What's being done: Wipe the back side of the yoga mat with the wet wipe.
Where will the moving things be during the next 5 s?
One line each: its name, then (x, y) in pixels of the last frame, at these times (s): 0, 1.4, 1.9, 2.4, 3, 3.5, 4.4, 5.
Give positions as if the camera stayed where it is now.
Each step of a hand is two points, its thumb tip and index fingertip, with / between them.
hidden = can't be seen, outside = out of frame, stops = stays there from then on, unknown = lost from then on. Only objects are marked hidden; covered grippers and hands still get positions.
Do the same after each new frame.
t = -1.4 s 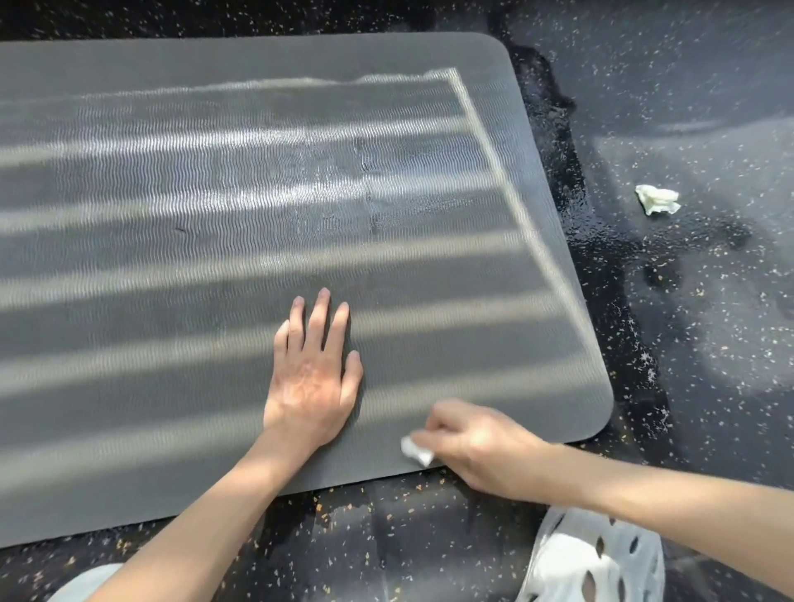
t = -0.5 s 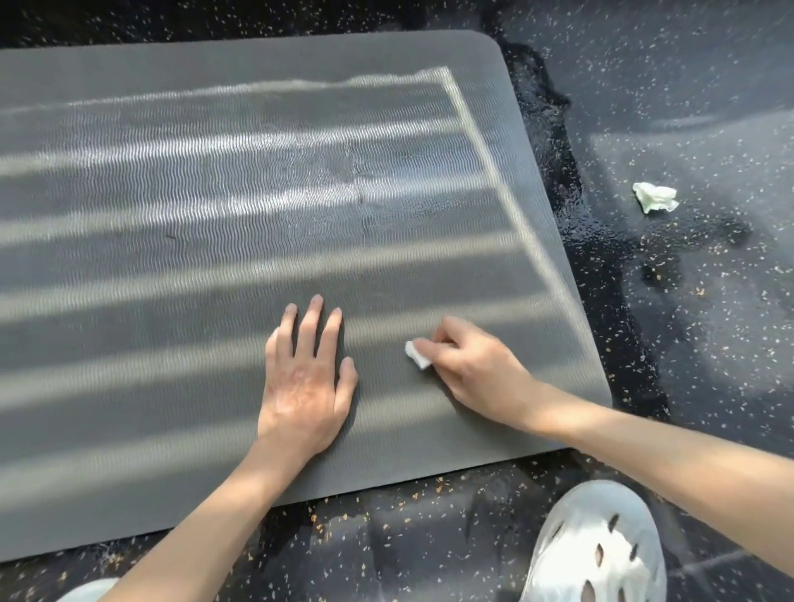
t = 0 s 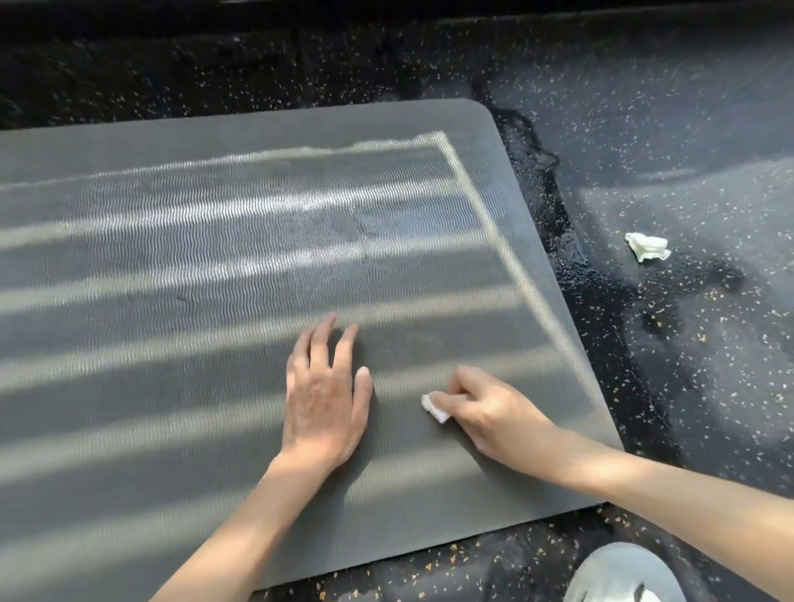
white wet wipe: (435, 407) (400, 219) (376, 128) (385, 106) (397, 105) (415, 185) (408, 182) (436, 277)
left hand: (359, 366)/(346, 334) (368, 217)/(356, 192) (367, 221)/(357, 194) (368, 219)/(356, 194) (368, 216)/(356, 192) stops
right hand: (445, 402)/(438, 405) (401, 213)/(398, 225) (375, 121)/(372, 129) (392, 106)/(381, 104) (402, 104)/(396, 107) (420, 177)/(416, 191) (416, 177)/(413, 186) (438, 277)/(428, 276)

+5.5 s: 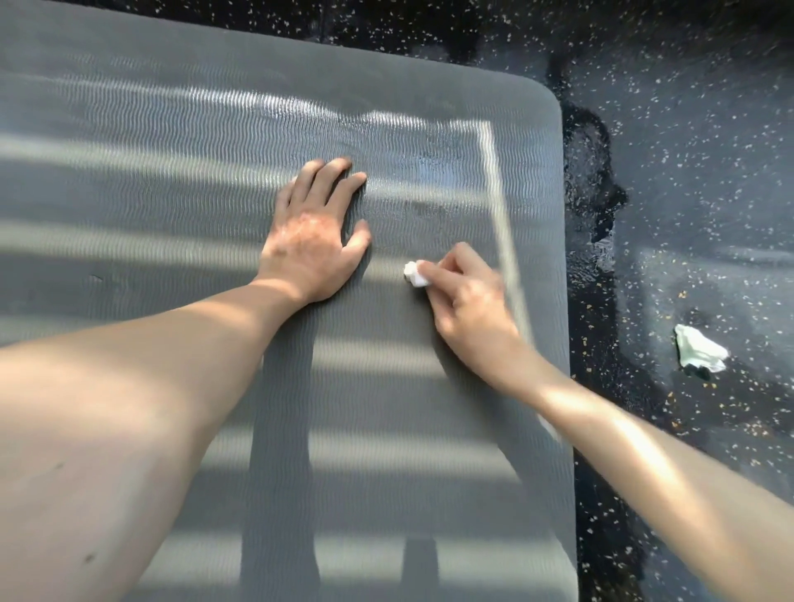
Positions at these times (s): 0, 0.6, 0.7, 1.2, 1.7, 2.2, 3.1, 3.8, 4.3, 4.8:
white wet wipe: (416, 274) (412, 448) (417, 387) (412, 438) (413, 515) outside (455, 466) (469, 374) (486, 186) (495, 167)
left hand: (363, 224)/(358, 179) (360, 218)/(355, 171) (358, 225)/(353, 177) (356, 424)/(342, 369) (357, 450)/(341, 389) (360, 450)/(343, 388) (378, 392)/(366, 331) (404, 211)/(407, 168) (405, 218)/(402, 180) (406, 216)/(404, 176)
right hand: (428, 273)/(419, 273) (426, 449)/(413, 444) (428, 389)/(421, 389) (409, 439)/(419, 454) (424, 527)/(419, 515) outside (486, 475)/(462, 465) (489, 374)/(474, 367) (505, 185)/(496, 191) (513, 177)/(505, 180)

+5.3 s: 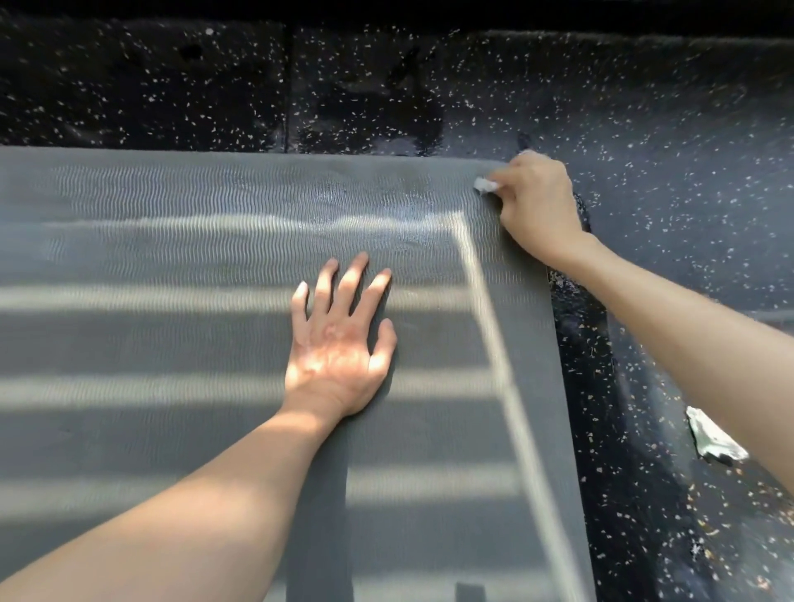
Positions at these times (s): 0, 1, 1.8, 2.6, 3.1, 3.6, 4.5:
white wet wipe: (486, 186) (490, 264) (497, 314) (508, 353) (511, 317) (515, 399) (494, 556)
right hand: (506, 188)/(499, 201) (503, 266)/(494, 268) (518, 312)/(504, 310) (527, 345)/(511, 346) (526, 312)/(512, 312) (533, 393)/(513, 389) (516, 551)/(491, 549)

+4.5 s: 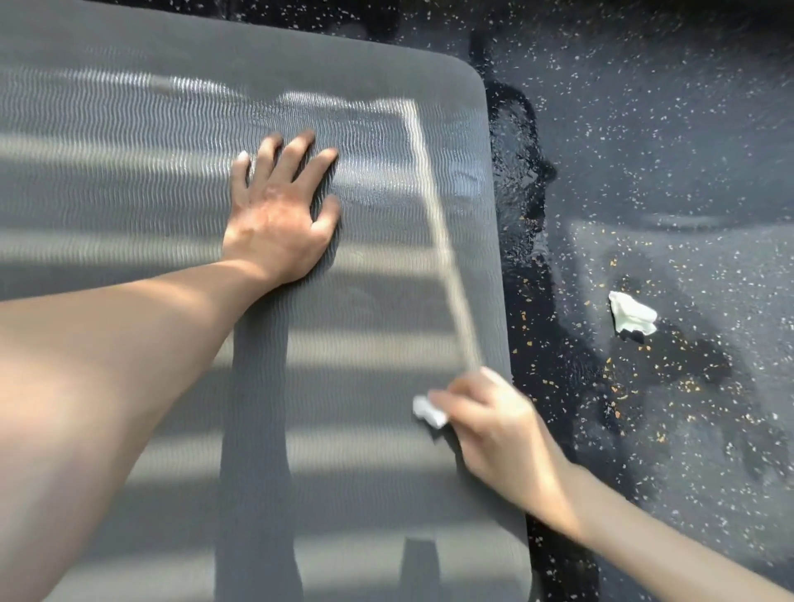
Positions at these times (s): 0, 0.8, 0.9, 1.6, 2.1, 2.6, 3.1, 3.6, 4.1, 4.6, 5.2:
white wet wipe: (429, 411) (411, 528) (427, 478) (475, 570) (481, 496) (487, 476) (485, 301) (479, 231) (479, 190) (468, 83) (468, 106)
left hand: (331, 200)/(331, 157) (365, 494)/(355, 428) (362, 497)/(351, 433) (362, 497)/(351, 430) (363, 485)/(357, 424) (354, 229)/(343, 170) (339, 186)/(322, 148) (338, 183)/(324, 150) (336, 185)/(322, 150) (337, 188)/(325, 151) (340, 182)/(325, 150)
right hand: (450, 407)/(426, 403) (430, 539)/(414, 538) (444, 494)/(432, 486) (508, 571)/(480, 560) (507, 506)/(485, 497) (505, 473)/(490, 455) (514, 300)/(494, 292) (495, 229)/(484, 228) (499, 192)/(481, 186) (485, 89)/(471, 96) (487, 111)/(480, 115)

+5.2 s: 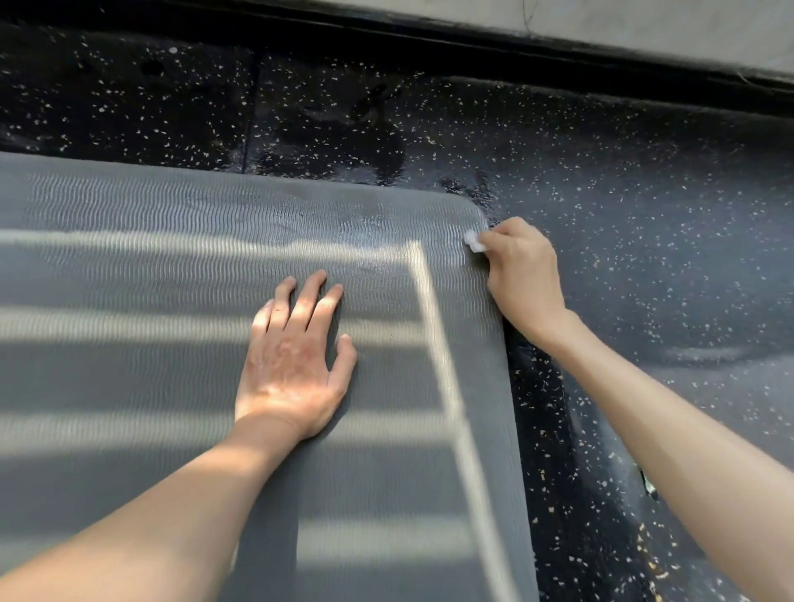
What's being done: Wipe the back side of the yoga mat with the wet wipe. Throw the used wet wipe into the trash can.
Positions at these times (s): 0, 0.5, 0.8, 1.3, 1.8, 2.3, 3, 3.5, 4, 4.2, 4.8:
white wet wipe: (475, 242) (531, 411) (536, 500) outside outside outside (426, 587) hidden hidden hidden hidden
crumpled white wet wipe: (649, 485) (649, 485) (649, 485) (649, 485) (649, 485) (649, 485) (600, 442) hidden hidden hidden hidden
left hand: (346, 334)/(332, 292) (348, 340)/(334, 297) (433, 475)/(444, 459) outside outside outside outside/(442, 539) unknown
right hand: (494, 248)/(487, 251) (515, 411)/(507, 413) (535, 500)/(516, 477) outside (695, 514)/(684, 474) (722, 513)/(729, 474) (616, 450)/(603, 425) unknown

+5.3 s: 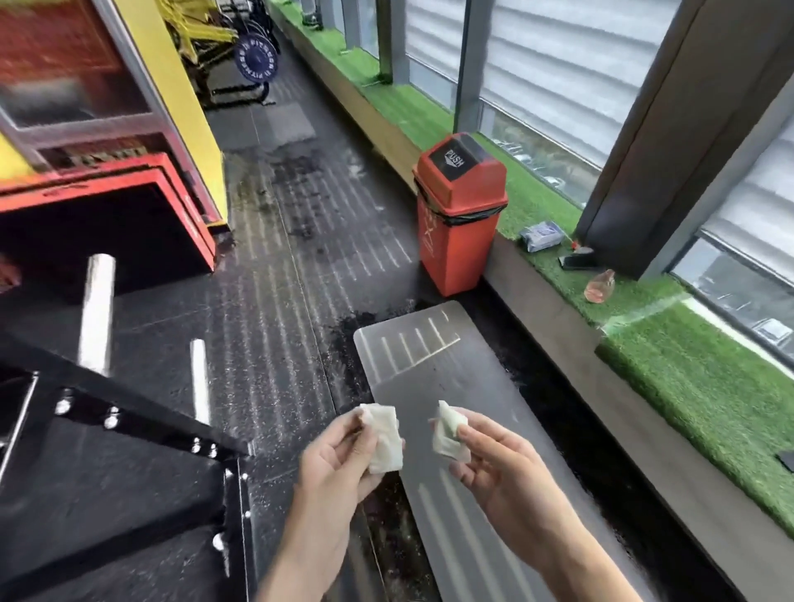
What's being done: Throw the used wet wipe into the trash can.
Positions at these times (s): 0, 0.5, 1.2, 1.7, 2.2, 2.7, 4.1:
white wet wipe: (383, 437) (284, 219) (274, 96) (329, 69) (382, 61) (404, 85) (444, 158)
crumpled white wet wipe: (450, 432) (320, 211) (300, 99) (341, 69) (384, 60) (407, 86) (449, 162)
left hand: (379, 429)/(384, 405) (278, 210)/(281, 203) (274, 91)/(278, 88) (329, 63)/(335, 65) (384, 58)/(388, 57) (407, 83)/(411, 84) (446, 159)/(446, 158)
right hand: (448, 434)/(433, 417) (323, 210)/(312, 209) (302, 100)/(299, 102) (342, 69)/(342, 72) (385, 61)/(390, 64) (410, 87)/(411, 89) (448, 166)/(450, 161)

